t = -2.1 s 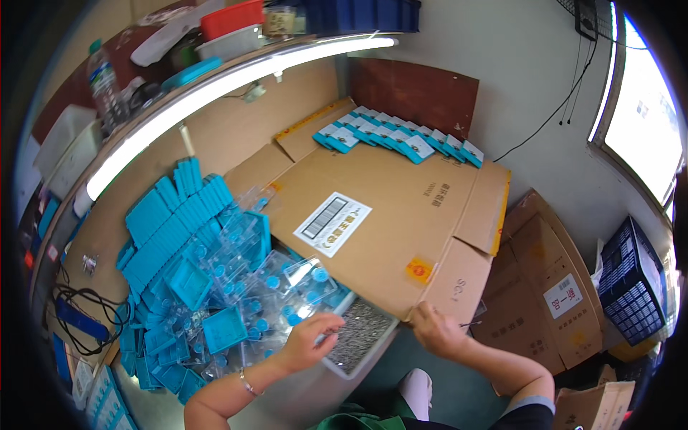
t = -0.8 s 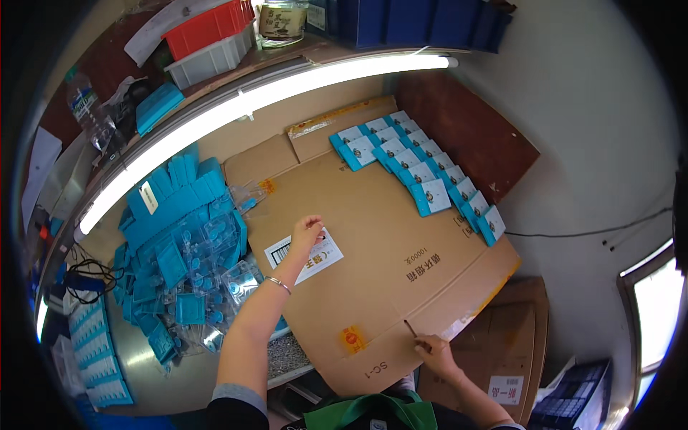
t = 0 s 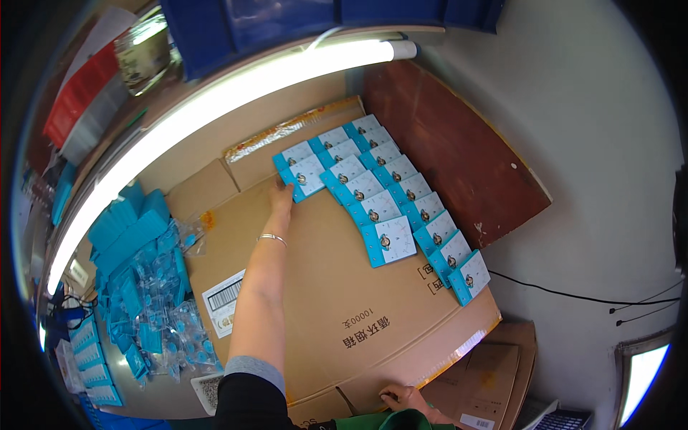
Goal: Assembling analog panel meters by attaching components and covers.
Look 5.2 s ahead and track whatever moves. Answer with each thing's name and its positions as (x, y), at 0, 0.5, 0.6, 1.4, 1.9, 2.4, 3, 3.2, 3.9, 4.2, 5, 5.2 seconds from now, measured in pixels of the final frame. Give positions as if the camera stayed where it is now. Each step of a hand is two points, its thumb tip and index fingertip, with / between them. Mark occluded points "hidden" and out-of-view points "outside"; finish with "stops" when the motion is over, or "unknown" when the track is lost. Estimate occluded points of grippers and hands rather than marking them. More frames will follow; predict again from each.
flattened cardboard box: (328, 290) (328, 290) (328, 290) (328, 290) (315, 281) (308, 285) (293, 287) (297, 291) (240, 391) outside (164, 394) (157, 393)
pair of teal panel meters: (300, 172) (287, 189) (292, 204) (422, 289) stops
teal panel meter with white dial: (469, 277) (469, 277) (469, 277) (469, 277) (472, 273) (475, 272) (473, 278) (474, 274) (350, 301) (255, 353) (213, 310) (212, 300)
left hand: (291, 182)/(285, 176) (272, 190)/(268, 188) (279, 210)/(276, 205) (308, 331)/(290, 309) (236, 351)/(218, 343) (205, 342)/(212, 345) (194, 344)/(201, 349) (200, 352)/(206, 356) outside outside outside unknown
right hand: (384, 398)/(384, 394) (382, 396)/(382, 393) (384, 396)/(384, 393) (491, 273)/(494, 272) (481, 261)/(485, 267) (481, 263)/(484, 269) (483, 269)/(484, 276) (483, 265)/(482, 274) (353, 306)/(364, 292) (249, 355)/(260, 338) (193, 308)/(209, 300) (192, 300)/(207, 293)

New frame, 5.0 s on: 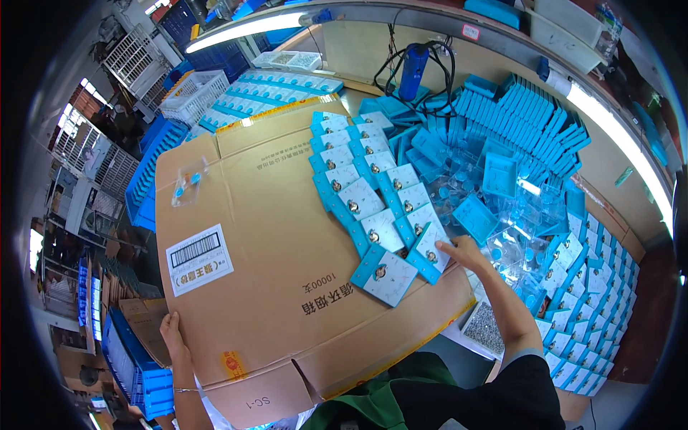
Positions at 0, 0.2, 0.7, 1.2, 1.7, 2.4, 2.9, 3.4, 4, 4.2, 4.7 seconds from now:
flattened cardboard box: (290, 253) (291, 253) (252, 318) (212, 361) (189, 379) (153, 388) (216, 409) outside outside outside hidden
teal panel meter with white dial: (430, 253) (439, 246) (446, 285) stops
left hand: (172, 313)/(177, 315) (160, 317)/(158, 301) (120, 342)/(121, 303) (103, 371)/(100, 335) (108, 404)/(103, 373) (124, 407)/(105, 385) (208, 410)/(189, 393) outside outside outside outside
right hand: (437, 246)/(447, 251) (446, 240)/(455, 246) (447, 331)/(445, 348) (413, 346)/(403, 345) (390, 359)/(379, 359) (346, 368)/(342, 366) (361, 377)/(361, 373) (353, 385)/(352, 380) (371, 415)/(366, 410) (371, 428)/(366, 422) (379, 419)/(374, 411)

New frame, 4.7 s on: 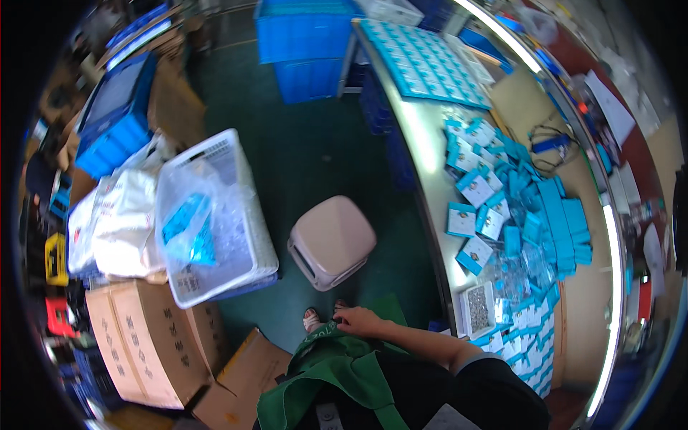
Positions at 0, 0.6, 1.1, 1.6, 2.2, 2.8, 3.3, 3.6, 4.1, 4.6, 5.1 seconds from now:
red-handled screwdriver: hidden hidden hidden hidden hidden hidden hidden hidden hidden (428, 203) (438, 192)
teal panel meter with white dial: hidden (451, 133) (451, 133) (451, 133) (451, 133) (451, 133) (451, 133) (451, 133) (446, 108) (434, 181) (431, 166)
left hand: (250, 397)/(242, 387) (274, 296)/(282, 293) (336, 248)/(336, 245) (325, 192)/(329, 195) (324, 204)/(325, 208) (316, 195)/(318, 196) (396, 125)/(400, 130) (445, 121)/(444, 120) (433, 106)/(434, 107) (426, 162)/(431, 174) (424, 166)/(428, 171)
right hand: (338, 328)/(336, 318) (407, 302)/(407, 294) (415, 310)/(413, 312) (416, 242)/(417, 245) (408, 258)/(409, 262) (376, 275)/(376, 273) (393, 238)/(395, 238) (402, 215)/(404, 213) (423, 191)/(423, 190) (444, 191)/(440, 194) (425, 200)/(420, 198)

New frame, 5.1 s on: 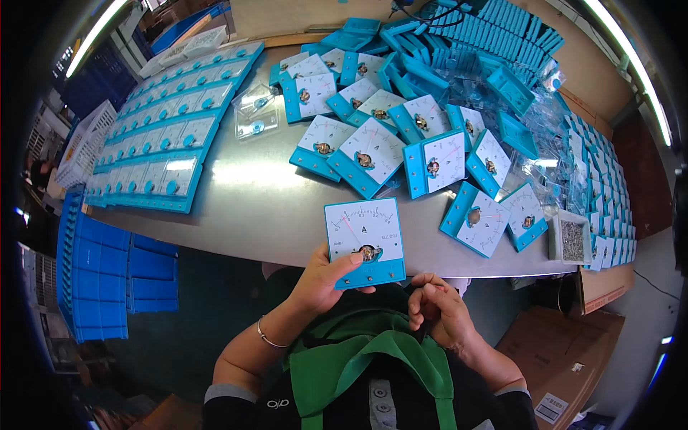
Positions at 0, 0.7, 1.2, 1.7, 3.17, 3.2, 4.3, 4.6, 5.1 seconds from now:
red-handled screwdriver: (447, 279) (441, 250) (440, 255) (428, 234) (420, 253) (420, 253) (403, 248) (402, 247) (397, 248)
teal panel meter with white dial: (364, 243) (376, 248) (379, 252) (394, 263) (368, 301) (369, 305) (353, 292) (312, 289) (301, 284)
clear cover with teal knob: (256, 120) (256, 120) (256, 120) (256, 120) (364, 235) stops
left hand: (359, 257)/(366, 241) (370, 260)/(377, 246) (372, 260)/(380, 250) (388, 276)/(392, 263) (355, 320)/(365, 306) (354, 319)/(365, 305) (338, 304)/(346, 289) (310, 313)/(311, 297) (302, 304)/(302, 287)
right hand: (430, 285)/(416, 284) (427, 256)/(442, 235) (430, 264)/(441, 245) (425, 230)/(425, 218) (403, 256)/(405, 262) (400, 256)/(404, 261) (385, 265)/(387, 225) (381, 263)/(387, 225) (378, 262)/(387, 224)

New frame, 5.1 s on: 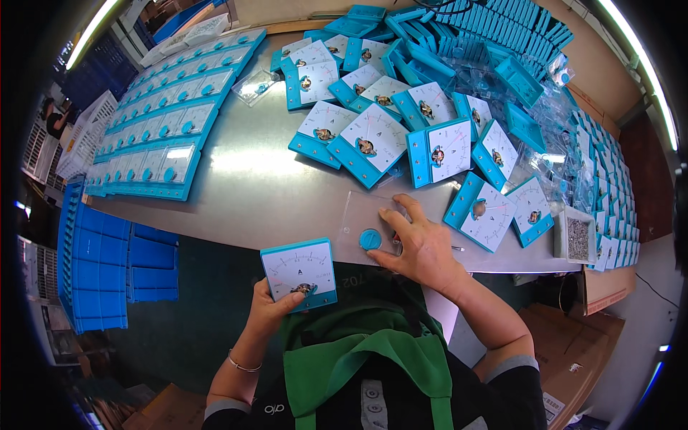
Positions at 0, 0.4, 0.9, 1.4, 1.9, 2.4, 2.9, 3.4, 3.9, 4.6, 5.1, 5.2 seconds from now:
red-handled screwdriver: (400, 241) (404, 240) (398, 239) (404, 247) (402, 254) (428, 255) (423, 267) (413, 286) (443, 268) hidden hidden hidden
teal panel meter with white dial: (300, 276) (293, 271) (346, 257) (367, 265) (368, 269) (353, 265) (362, 259) (368, 272) (361, 266) (389, 276) (383, 266) (377, 265)
clear cover with teal knob: (371, 226) (368, 227) (337, 239) (357, 258) (356, 263) (339, 258) (354, 254) (361, 268) (348, 260) (386, 271) (374, 258) (365, 258)
left hand: (301, 296)/(301, 279) (293, 291)/(295, 271) (300, 243)/(341, 244) (319, 249)/(364, 253) (318, 251)/(366, 258) (340, 286)/(356, 263) (350, 282)/(365, 260) (353, 293)/(369, 270) (344, 286)/(362, 262) (367, 293)/(386, 274) (358, 284)/(380, 267) (350, 284)/(371, 261)
right hand: (379, 255)/(389, 215) (385, 255)/(390, 215) (375, 270)/(375, 218) (382, 282)/(379, 233) (382, 288)/(377, 240) (389, 277)/(395, 233) (394, 286)/(409, 222) (379, 301)/(391, 242) (403, 273)/(408, 238) (390, 296)/(388, 281) (383, 297)/(382, 277) (387, 284)/(384, 268)

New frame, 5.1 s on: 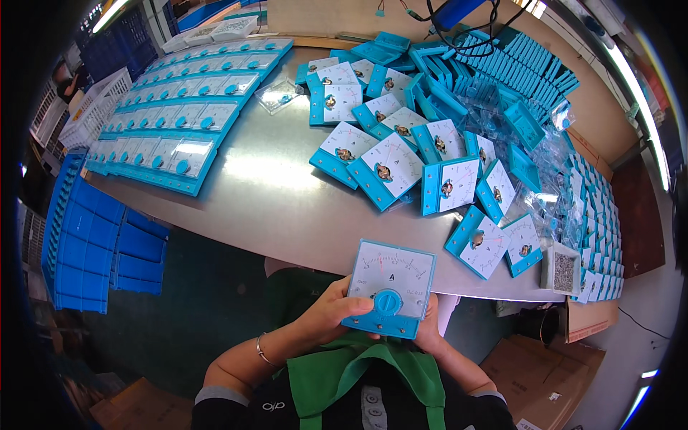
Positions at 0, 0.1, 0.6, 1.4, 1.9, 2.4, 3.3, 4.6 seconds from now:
red-handled screwdriver: hidden hidden hidden hidden (409, 239) (396, 287) (373, 266) hidden
teal panel meter with white dial: (390, 288) (384, 287) (291, 212) (294, 237) (270, 251) (313, 264) (332, 246) (304, 51)
clear cover with teal knob: (392, 279) (386, 278) hidden hidden hidden hidden (324, 251) (305, 48)
teal plastic back case: hidden hidden hidden (448, 82) (364, 241) (355, 264) (347, 240) (302, 59)
left hand: (371, 302)/(387, 288) (363, 302)/(380, 282) (303, 245)/(261, 189) (279, 258)/(279, 193) (251, 266)/(255, 207) (323, 304)/(302, 218) (348, 285)/(336, 218) (307, 72)/(314, 64)
right hand: (385, 317)/(386, 298) (390, 305)/(388, 290) (314, 262)/(326, 246) (448, 114)/(453, 110) (390, 249)/(399, 221) (368, 308)/(375, 239) (345, 285)/(356, 223) (359, 248)/(328, 248)

